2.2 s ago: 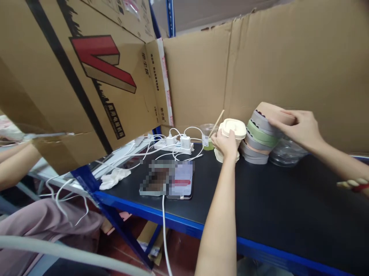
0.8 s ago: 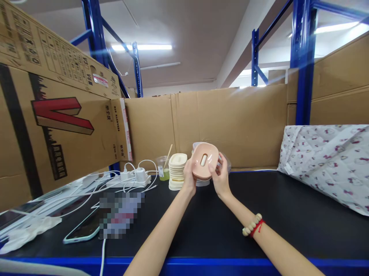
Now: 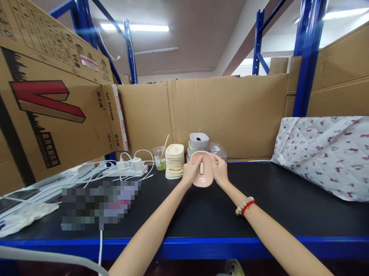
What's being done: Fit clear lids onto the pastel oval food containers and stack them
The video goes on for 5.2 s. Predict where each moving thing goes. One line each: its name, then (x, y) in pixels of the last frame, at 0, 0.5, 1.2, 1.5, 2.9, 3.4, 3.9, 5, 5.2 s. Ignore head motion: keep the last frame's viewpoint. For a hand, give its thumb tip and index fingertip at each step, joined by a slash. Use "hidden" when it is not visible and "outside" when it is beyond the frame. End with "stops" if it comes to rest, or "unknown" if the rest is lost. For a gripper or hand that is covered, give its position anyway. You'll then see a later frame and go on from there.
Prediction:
pink oval container: (202, 169) (207, 180) (204, 166) (197, 154) (195, 150) (196, 150) (196, 151) (212, 143) (245, 149)
cream oval base: (202, 168) (207, 180) (204, 165) hidden hidden hidden hidden hidden hidden
clear plastic lid: (217, 151) (216, 153) (226, 144) (200, 153) (196, 149) (197, 147) (196, 148) (211, 143) (245, 146)
left hand: (202, 158)/(201, 163) (205, 171)/(207, 173) (196, 157)/(200, 156) (186, 147)/(187, 148) (191, 142)/(185, 144) (181, 144)/(187, 140) unknown
right hand: (210, 154)/(207, 162) (213, 161)/(219, 151) (221, 151)/(229, 143) (200, 167)/(202, 150) (194, 165)/(203, 144) (197, 162)/(202, 146) (197, 162)/(202, 147) (216, 152)/(223, 143) (245, 150)/(253, 153)

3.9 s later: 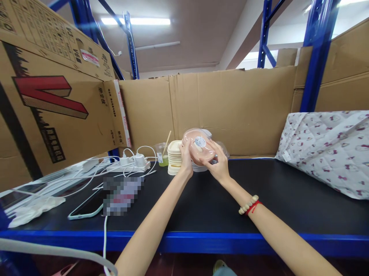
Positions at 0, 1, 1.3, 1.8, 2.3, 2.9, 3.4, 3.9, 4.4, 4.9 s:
pink oval container: (198, 146) (214, 139) (248, 145) (248, 162) (254, 162) (264, 163) stops
clear plastic lid: (199, 144) (214, 139) (249, 143) (248, 159) (254, 160) (264, 160) stops
cream oval base: (175, 146) (175, 146) (175, 146) (175, 146) (175, 146) (175, 146) (217, 138) (234, 139) (241, 142) (226, 136)
lavender oval container: (206, 133) (206, 133) (206, 133) (206, 133) (206, 133) (206, 133) (206, 133) (206, 134) (209, 125) (224, 134)
right hand: (200, 157)/(204, 143) (219, 148)/(226, 139) (249, 146)/(257, 149) (246, 156)/(259, 161) unknown

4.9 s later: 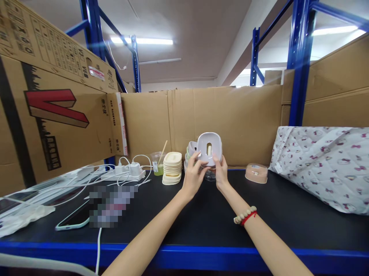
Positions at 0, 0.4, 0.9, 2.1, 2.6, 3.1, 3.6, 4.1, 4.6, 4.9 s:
cream oval base: (209, 150) (200, 155) (200, 167) (187, 164) (186, 162) (188, 163) hidden hidden hidden hidden
lavender oval container: (209, 148) (200, 156) (199, 168) (188, 166) (186, 164) (189, 165) (188, 160) (187, 161) (192, 164) (191, 167)
clear plastic lid: hidden hidden hidden (213, 161) (213, 161) (219, 147) (191, 157) (190, 159) (195, 163) (193, 167)
left hand: (207, 166)/(207, 163) (195, 151)/(188, 150) (197, 157)/(195, 157) (184, 162)/(186, 160) (183, 165)/(184, 160) (178, 157)/(181, 156) (178, 150)/(182, 151) (181, 151)/(181, 153) (188, 156)/(187, 155) (186, 151)/(188, 154)
right hand: (214, 155)/(212, 155) (204, 161)/(207, 158) (207, 157)/(207, 158) (206, 175)/(212, 162) (210, 171)/(211, 160) (215, 159)/(221, 149) (193, 173)/(194, 158) (195, 172)/(197, 159) (201, 164)/(202, 156) (195, 172)/(201, 157)

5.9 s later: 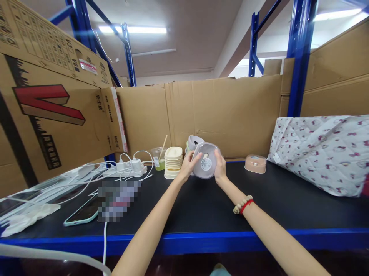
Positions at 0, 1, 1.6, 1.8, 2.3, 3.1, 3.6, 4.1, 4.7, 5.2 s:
pink oval container: (255, 164) (255, 164) (255, 164) (262, 165) (270, 166) stops
clear plastic lid: (255, 162) (255, 162) (255, 162) (262, 162) (270, 164) stops
lavender oval container: (205, 160) (230, 137) (234, 164) (241, 162) (247, 162) stops
clear plastic lid: (205, 161) (229, 137) (234, 161) (241, 160) (247, 160) stops
cream oval base: (174, 153) (174, 153) (174, 153) (174, 153) (174, 153) (174, 152) (175, 150) (173, 147) (178, 146) (180, 145)
lavender oval container: (195, 142) (195, 142) (195, 142) (195, 142) (195, 142) (195, 142) (195, 142) (195, 144) (197, 142) (179, 144)
left hand: (205, 154)/(200, 156) (197, 151)/(189, 149) (190, 155)/(186, 152) (189, 156)/(186, 153) (188, 156)/(185, 153) (173, 158)/(168, 154) (178, 154)/(177, 153) (177, 146)/(173, 150) (177, 154)/(172, 145) (172, 142)/(175, 144)
right hand: (215, 150)/(210, 154) (224, 147)/(239, 140) (233, 159)/(239, 165) (241, 163)/(254, 166) (245, 163)/(258, 159) (206, 166)/(204, 153) (203, 167)/(201, 152) (198, 157)/(199, 146) (199, 154)/(198, 149) (189, 159)/(184, 152)

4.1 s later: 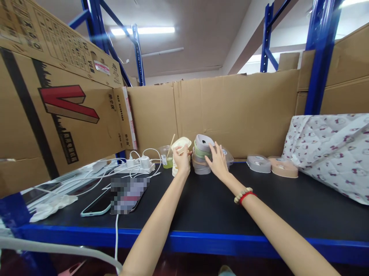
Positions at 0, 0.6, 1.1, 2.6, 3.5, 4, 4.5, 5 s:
cream oval base: (182, 145) (187, 145) (188, 143) (200, 158) (196, 153) hidden hidden hidden
lavender oval container: (205, 143) (206, 141) (189, 143) (202, 159) (196, 153) (198, 151) (197, 149) (229, 141)
clear plastic lid: (227, 156) (227, 156) (227, 156) (222, 154) (205, 146) (200, 149) (197, 147) (230, 141)
left hand: (185, 145)/(181, 148) (185, 152)/(180, 143) (181, 141)/(184, 143) (193, 144)/(195, 150) (182, 145)/(192, 144) unknown
right hand: (206, 156)/(207, 144) (207, 153)/(207, 148) (198, 158)/(193, 151) (220, 155)/(224, 149) (206, 157)/(211, 145) (199, 162)/(202, 148) (207, 153)/(209, 146) (236, 145)/(231, 149)

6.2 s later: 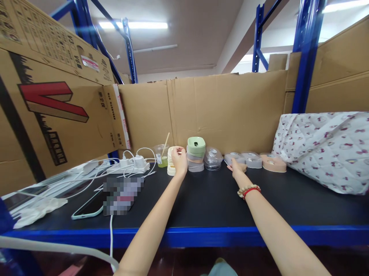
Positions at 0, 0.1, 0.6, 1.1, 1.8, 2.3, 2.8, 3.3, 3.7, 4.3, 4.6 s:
cream oval base: (174, 151) (174, 151) (176, 151) (176, 153) (178, 152) (183, 148) (182, 143) (182, 145) (176, 143) (179, 153) (171, 144)
green oval container: (196, 143) (196, 143) (196, 143) (195, 146) (200, 144) (203, 143) (199, 143) (197, 139) (186, 143) (175, 146) (177, 144)
left hand: (181, 151)/(183, 150) (180, 152)/(182, 150) (178, 157)/(177, 156) (176, 158)/(169, 155) (176, 152)/(174, 153) (174, 150)/(175, 148) (180, 146)/(179, 143) (185, 148)/(179, 142) (183, 143)/(185, 142) (175, 149)/(175, 147) (177, 148)/(177, 147)
right hand: (231, 159)/(242, 163) (231, 159)/(244, 160) (202, 161)/(198, 147) (202, 160)/(197, 151) (203, 157)/(202, 151) (203, 157)/(202, 151) (202, 155)/(198, 147) (204, 150)/(203, 144) (196, 156)/(191, 150) (200, 161)/(204, 149) (198, 162)/(199, 150)

